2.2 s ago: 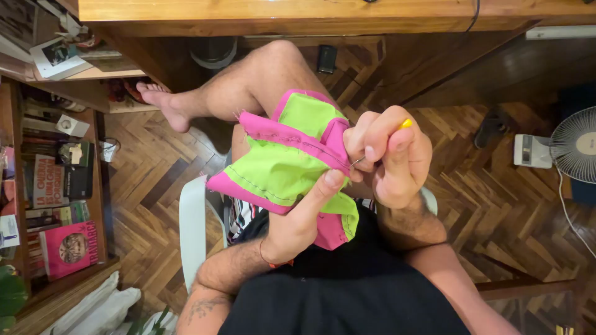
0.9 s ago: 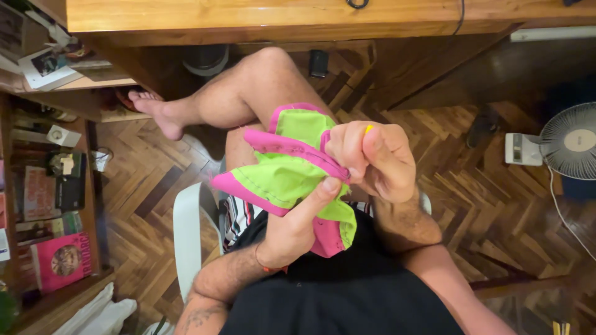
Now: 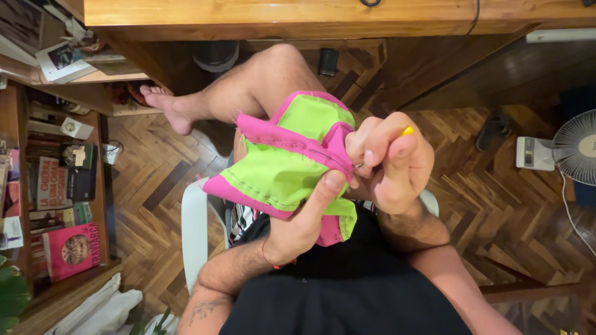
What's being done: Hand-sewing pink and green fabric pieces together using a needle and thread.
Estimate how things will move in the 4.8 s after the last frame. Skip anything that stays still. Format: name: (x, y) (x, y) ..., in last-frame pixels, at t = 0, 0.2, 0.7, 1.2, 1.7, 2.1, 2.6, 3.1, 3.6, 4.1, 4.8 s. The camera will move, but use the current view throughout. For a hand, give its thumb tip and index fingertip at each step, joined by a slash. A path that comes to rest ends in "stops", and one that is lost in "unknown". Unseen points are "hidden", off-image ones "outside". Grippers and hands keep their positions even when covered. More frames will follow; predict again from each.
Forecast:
yellow-handled seam ripper: (385, 147) (385, 150) (383, 153) (383, 151) (381, 152) (371, 161) (385, 153) (382, 151) (376, 148) (371, 156) (386, 158)
left hand: (340, 177)/(335, 148) (341, 177)/(335, 150) (340, 178)/(336, 153) (339, 178)/(340, 160) (339, 179)/(337, 156) (335, 172)/(335, 148) (340, 181)/(341, 157) (339, 178)/(338, 156) (339, 177)/(341, 154) (331, 173)/(326, 140) (337, 179)/(334, 152)
right hand: (410, 138)/(364, 161) (410, 143)/(367, 165) (407, 146)/(363, 167) (408, 144)/(365, 168) (405, 144)/(363, 171) (389, 141)/(357, 187) (415, 144)/(373, 163) (410, 146)/(368, 166) (401, 132)/(365, 167) (389, 139)/(362, 188) (417, 157)/(375, 166)

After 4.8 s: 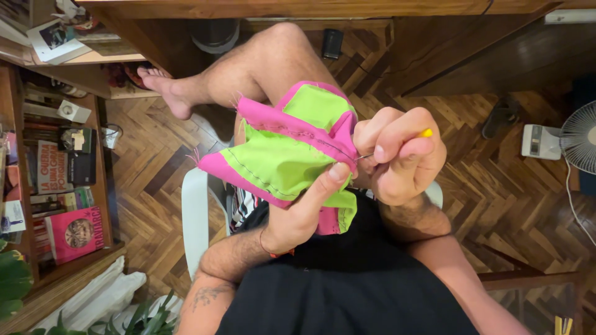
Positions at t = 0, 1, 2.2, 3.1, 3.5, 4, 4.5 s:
pink and green striped fabric: (288, 151) (291, 151) (287, 151) (289, 152) (294, 155) (309, 153) (315, 157)
yellow-handled seam ripper: (394, 145) (396, 140) (393, 147) (373, 150) (409, 127) (401, 134) (398, 163)
left hand: (340, 167)/(338, 138) (344, 169)/(349, 142) (340, 169)/(342, 147) (341, 168)/(334, 138) (355, 173)/(346, 175) (334, 156)/(328, 125) (331, 165)/(339, 130)
right hand: (427, 145)/(382, 154) (431, 129)/(387, 150) (425, 141)/(378, 158) (393, 125)/(366, 177) (465, 125)/(387, 137) (436, 130)/(395, 136) (427, 162)/(388, 174)

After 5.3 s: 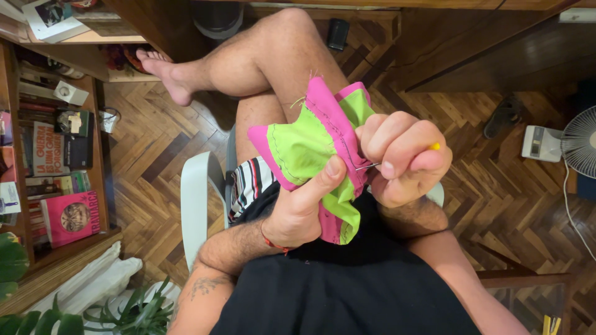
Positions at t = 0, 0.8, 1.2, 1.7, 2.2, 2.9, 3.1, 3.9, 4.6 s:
pink and green striped fabric: (319, 151) (316, 145) (311, 145) (309, 147) (320, 138) (321, 147) (319, 147) (316, 147) (312, 146)
yellow-handled seam ripper: (399, 157) (412, 163) (421, 166) (425, 172) (421, 187) (389, 167) (387, 165) (389, 164) (384, 157)
left hand: (335, 155)/(335, 118) (341, 163)/(341, 126) (354, 171)/(357, 157) (356, 186)/(371, 172) (333, 162)/(344, 134) (326, 154)/(330, 114) (325, 155)/(329, 116) (332, 153)/(332, 111) (333, 151)/(333, 113)
right hand: (427, 161)/(377, 176) (432, 179)/(418, 175) (454, 185)/(420, 175) (464, 182)/(417, 177) (448, 209)/(413, 193) (411, 186)/(377, 168) (406, 183)/(374, 167) (415, 183)/(381, 167) (407, 172)/(372, 164)

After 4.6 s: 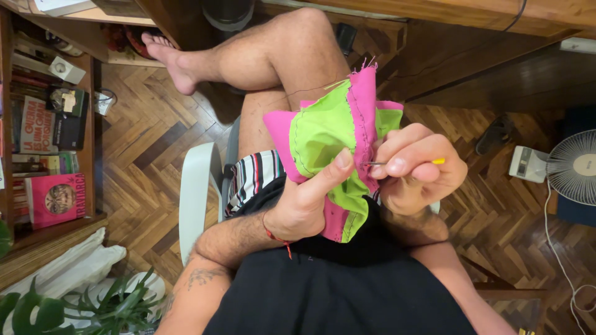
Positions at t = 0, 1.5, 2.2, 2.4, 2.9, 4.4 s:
pink and green striped fabric: (332, 145) (335, 142) (333, 142) (332, 142) (331, 144) (310, 31)
yellow-handled seam ripper: (405, 162) (426, 154) (428, 156) (431, 157) (425, 151) (439, 67)
left hand: (353, 152)/(354, 115) (363, 165)/(367, 128) (361, 164)/(369, 133) (361, 165)/(369, 136) (363, 165)/(371, 132) (394, 85)/(464, 65)
right hand: (429, 178)/(391, 168) (449, 166)/(425, 163) (445, 171)/(436, 168) (447, 170)/(432, 171) (447, 158)/(429, 158) (407, 79)/(423, 53)

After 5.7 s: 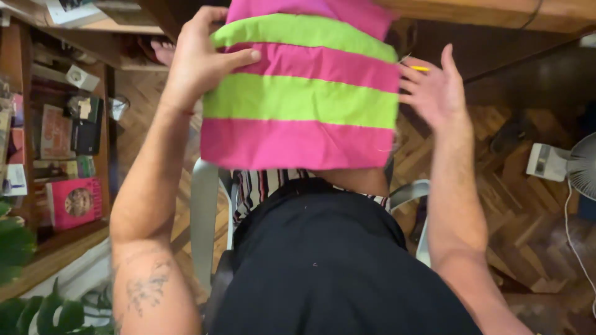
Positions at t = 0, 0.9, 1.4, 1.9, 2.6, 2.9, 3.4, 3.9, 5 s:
yellow-handled seam ripper: (413, 66) (341, 62) (340, 63) (340, 62) (341, 59) (371, 51) (350, 69) (390, 50) (334, 45)
left hand: (260, 55)/(229, 13) (324, 89)/(326, 46) (323, 88)/(325, 45) (323, 87)/(324, 45) (323, 88)/(324, 45) (326, 90)/(327, 45) (325, 92)/(326, 45) (327, 96)/(329, 40) (327, 88)/(323, 35)
right hand: (451, 48)/(403, 58) (337, 56)/(327, 69) (338, 55)/(330, 71) (338, 53)/(330, 71) (338, 52)/(331, 68) (352, 60)/(359, 61) (339, 67)/(348, 81) (383, 45)/(377, 64) (329, 36)/(325, 56)

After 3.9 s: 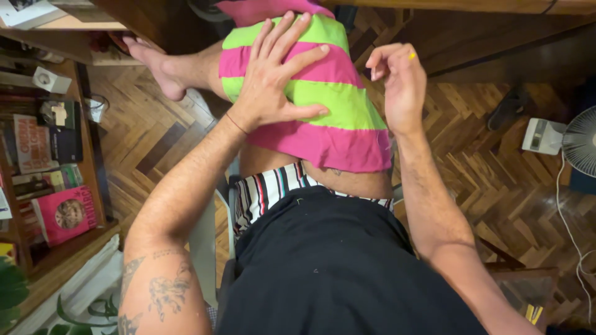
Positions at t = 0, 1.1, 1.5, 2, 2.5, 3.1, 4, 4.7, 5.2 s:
pink and green striped fabric: (305, 87) (302, 84) (301, 85) (309, 87) (309, 87) (309, 87) (323, 83) (308, 86) (308, 88)
yellow-handled seam ripper: (400, 59) (336, 50) (343, 50) (342, 53) (339, 57) (369, 48) (365, 85) (339, 95) (336, 97)
left hand: (330, 110)/(330, 47) (329, 100)/(323, 39) (331, 97)/(324, 42) (310, 65)/(296, 65) (309, 70)/(302, 63) (254, 58)/(249, 53) (315, 71)/(315, 77) (315, 57)/(319, 61) (315, 57)/(319, 59)
right hand: (393, 54)/(385, 73) (330, 42)/(325, 62) (341, 40)/(336, 60) (353, 33)/(340, 55) (350, 39)/(335, 60) (385, 38)/(365, 49) (357, 89)/(347, 80) (330, 87)/(335, 94) (327, 88)/(332, 92)

